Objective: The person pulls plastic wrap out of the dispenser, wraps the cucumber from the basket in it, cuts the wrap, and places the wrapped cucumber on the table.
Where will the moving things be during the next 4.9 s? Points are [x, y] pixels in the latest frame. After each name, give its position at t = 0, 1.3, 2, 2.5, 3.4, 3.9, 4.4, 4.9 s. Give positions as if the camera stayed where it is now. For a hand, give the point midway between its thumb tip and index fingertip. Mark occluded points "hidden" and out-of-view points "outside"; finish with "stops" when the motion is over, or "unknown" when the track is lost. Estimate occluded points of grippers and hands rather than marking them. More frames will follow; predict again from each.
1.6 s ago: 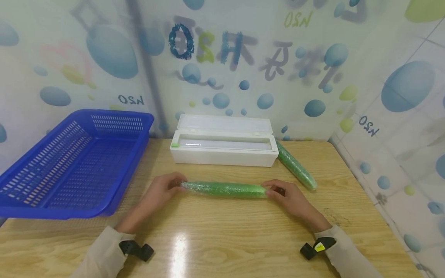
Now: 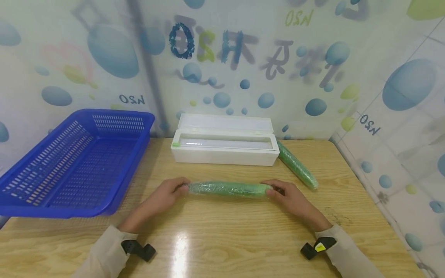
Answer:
right hand: [260, 187] [254, 180] [261, 192] [255, 188] [261, 188] [257, 187] [264, 186] [260, 176]

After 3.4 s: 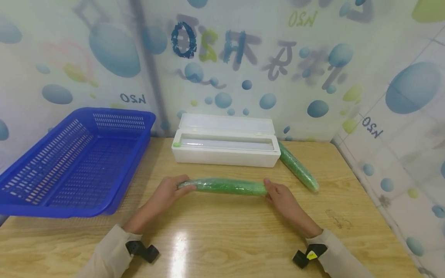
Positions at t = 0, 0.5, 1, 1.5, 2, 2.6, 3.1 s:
plastic-wrapped green cucumber: [224, 186] [227, 185] [227, 186] [229, 183] [229, 179] [226, 177] [224, 181]
left hand: [189, 188] [187, 185] [189, 184] [186, 182] [184, 175] [175, 180] [184, 177]
right hand: [262, 189] [258, 188] [265, 188] [261, 178] [265, 184] [261, 179] [264, 187]

